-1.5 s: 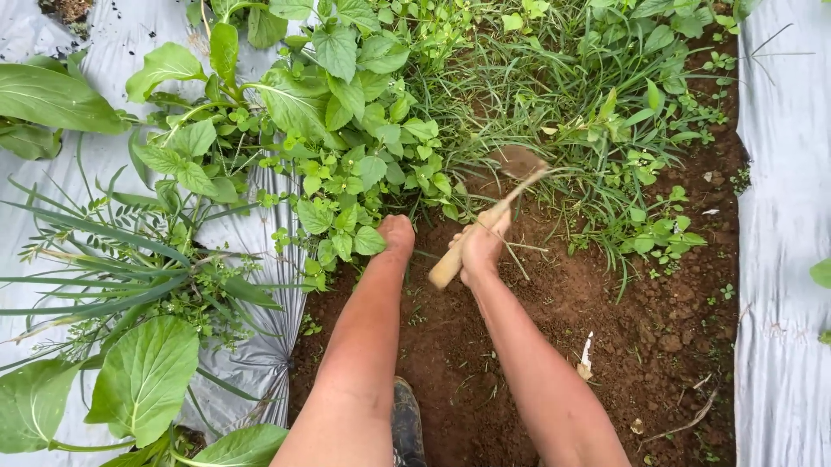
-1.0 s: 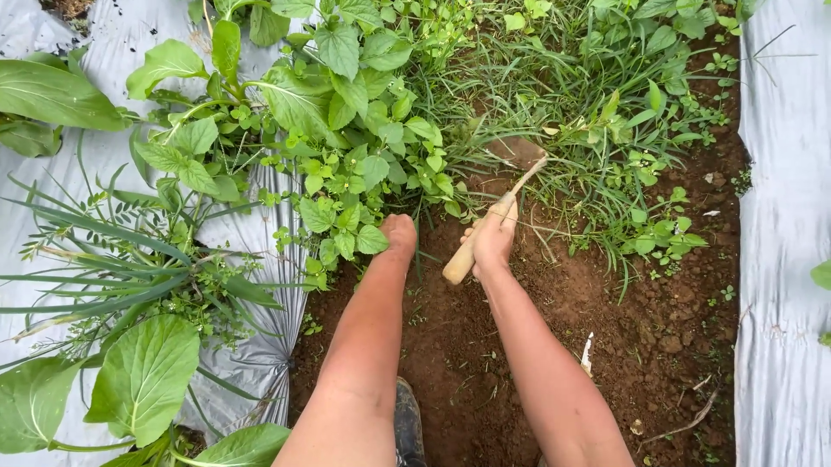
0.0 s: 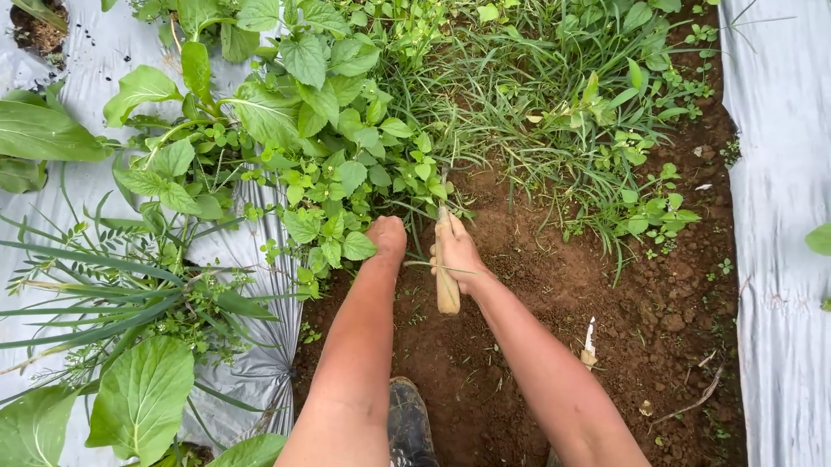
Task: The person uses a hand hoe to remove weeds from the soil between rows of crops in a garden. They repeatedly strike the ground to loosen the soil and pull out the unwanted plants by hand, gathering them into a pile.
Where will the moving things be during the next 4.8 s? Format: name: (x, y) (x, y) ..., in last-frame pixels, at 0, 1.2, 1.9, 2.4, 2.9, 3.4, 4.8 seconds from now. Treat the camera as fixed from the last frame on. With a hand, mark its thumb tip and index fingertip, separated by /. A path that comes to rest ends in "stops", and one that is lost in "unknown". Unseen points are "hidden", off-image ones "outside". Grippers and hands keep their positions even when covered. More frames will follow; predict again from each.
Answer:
hand hoe with wooden handle: (444, 221) (449, 225) (455, 231) (439, 281) (482, 248) (478, 234) (484, 220)
clump of grassy and leafy weeds: (430, 193) (434, 186) (433, 195) (427, 219) (435, 222) stops
left hand: (392, 231)/(393, 238) (389, 238)/(390, 240) (397, 238)/(391, 214) (401, 256)/(380, 226) (415, 262)/(410, 235) (422, 253)/(409, 228) (422, 256)/(411, 236)
right hand: (441, 216)/(442, 216) (446, 230)/(448, 220) (452, 243)/(456, 230) (436, 296)/(441, 274) (477, 254)/(485, 241) (469, 244)/(475, 237) (474, 230)/(483, 219)

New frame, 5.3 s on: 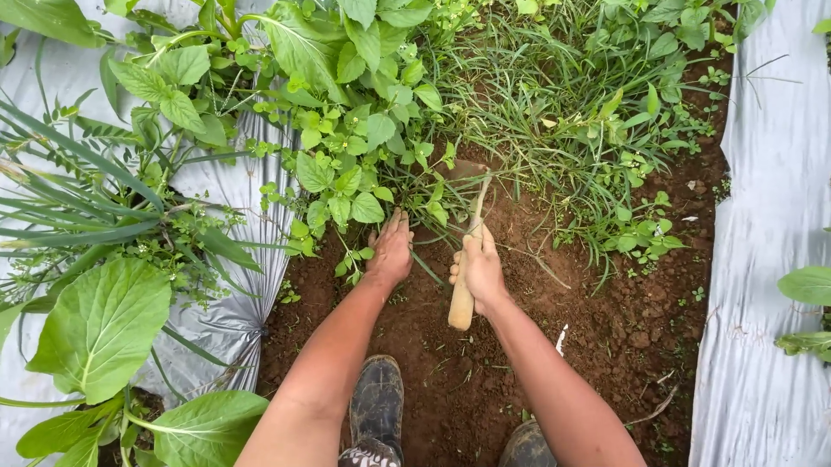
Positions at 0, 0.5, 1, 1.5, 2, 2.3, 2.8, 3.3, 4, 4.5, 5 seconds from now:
hand hoe with wooden handle: (475, 230) (458, 232) (446, 219) (451, 203) (475, 193) (456, 206) (450, 213) (445, 220) (459, 206) (454, 211) (441, 231)
clump of grassy and leafy weeds: (432, 206) (433, 203) (432, 198) (433, 193) (436, 199) (432, 207) (430, 206) (424, 206) (419, 205) (420, 207) (413, 215)
left hand: (411, 243)/(404, 215) (408, 243)/(403, 218) (405, 242)/(399, 222) (404, 250)/(399, 225) (402, 256)/(399, 229) (399, 247)/(402, 233) (382, 238)/(359, 230) (376, 243)/(369, 243) (375, 266)/(379, 247) (374, 271)/(384, 255) (380, 276)/(394, 258)
right hand: (469, 238)/(478, 227) (455, 243)/(460, 227) (450, 234)/(452, 219) (453, 211)/(453, 201) (470, 199)/(473, 190) (460, 210)/(460, 199) (455, 224)/(452, 211) (450, 229)/(447, 217) (459, 212)/(458, 201) (457, 221)/(456, 210) (446, 240)/(442, 225)

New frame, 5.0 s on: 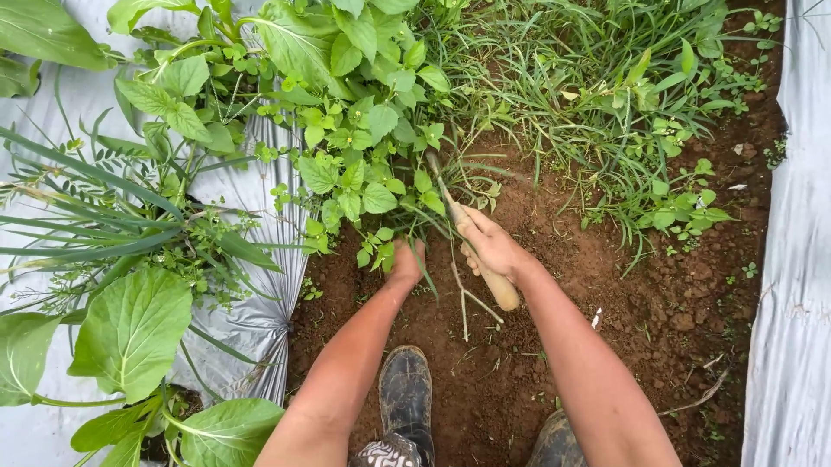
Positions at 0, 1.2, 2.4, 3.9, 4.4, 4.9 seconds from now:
hand hoe with wooden handle: (458, 217) (537, 189) (540, 200) (449, 283) (442, 292) (452, 280)
clump of grassy and leafy weeds: (428, 201) (484, 202) (506, 220) (476, 224) stops
left hand: (404, 265)/(416, 247) (422, 236)/(421, 219) (448, 250)/(449, 231) (390, 211)/(394, 212) (398, 201)/(399, 207) (417, 200)/(415, 197)
right hand: (464, 225)/(460, 210) (536, 200)/(537, 184) (545, 207)/(536, 199) (453, 300)/(454, 276) (446, 309)/(448, 284) (457, 297)/(457, 272)

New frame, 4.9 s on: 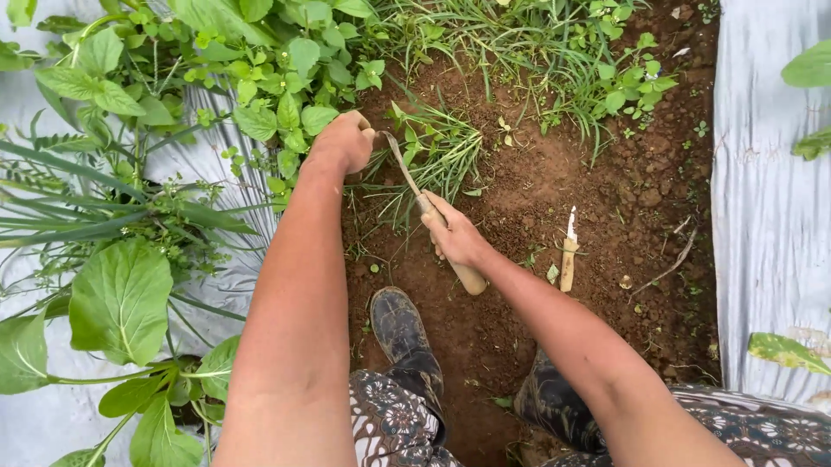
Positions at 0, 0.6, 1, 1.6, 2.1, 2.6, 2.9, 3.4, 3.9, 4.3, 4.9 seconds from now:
hand hoe with wooden handle: (423, 204) (429, 219) (435, 198) (421, 227) (423, 217) (423, 215) (454, 216) (425, 219) (435, 240) (493, 209) (432, 184)
left hand: (371, 134)/(370, 134) (382, 137)/(381, 136) (383, 138)/(381, 138) (385, 133)/(389, 136) (384, 125)/(387, 128) (388, 131)/(391, 136) (393, 131)/(395, 135) (388, 136)/(391, 138) (395, 141)/(395, 144) (386, 136)/(388, 138) (399, 136)/(400, 141)
right hand: (430, 217)/(427, 196) (435, 234)/(428, 210) (441, 212)/(440, 191) (429, 237)/(425, 221) (430, 230)/(424, 210) (433, 225)/(426, 208) (462, 225)/(454, 208) (435, 220)/(425, 214) (446, 244)/(437, 234) (504, 215)/(501, 208) (438, 193)/(435, 192)

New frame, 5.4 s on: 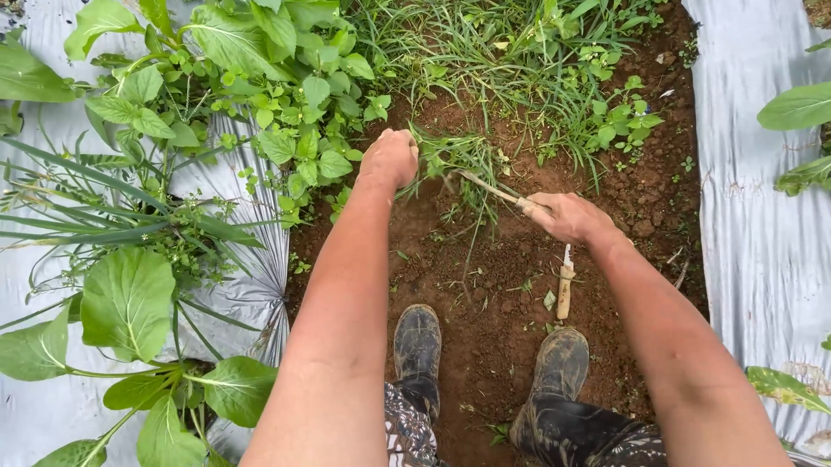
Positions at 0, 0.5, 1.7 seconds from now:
hand hoe with wooden handle: (521, 202) (434, 250) (524, 364)
left hand: (414, 150)/(415, 154) (413, 154)/(415, 160) (470, 265)/(465, 257)
right hand: (530, 211)/(528, 208) (436, 249)/(439, 248) (526, 368)/(518, 376)

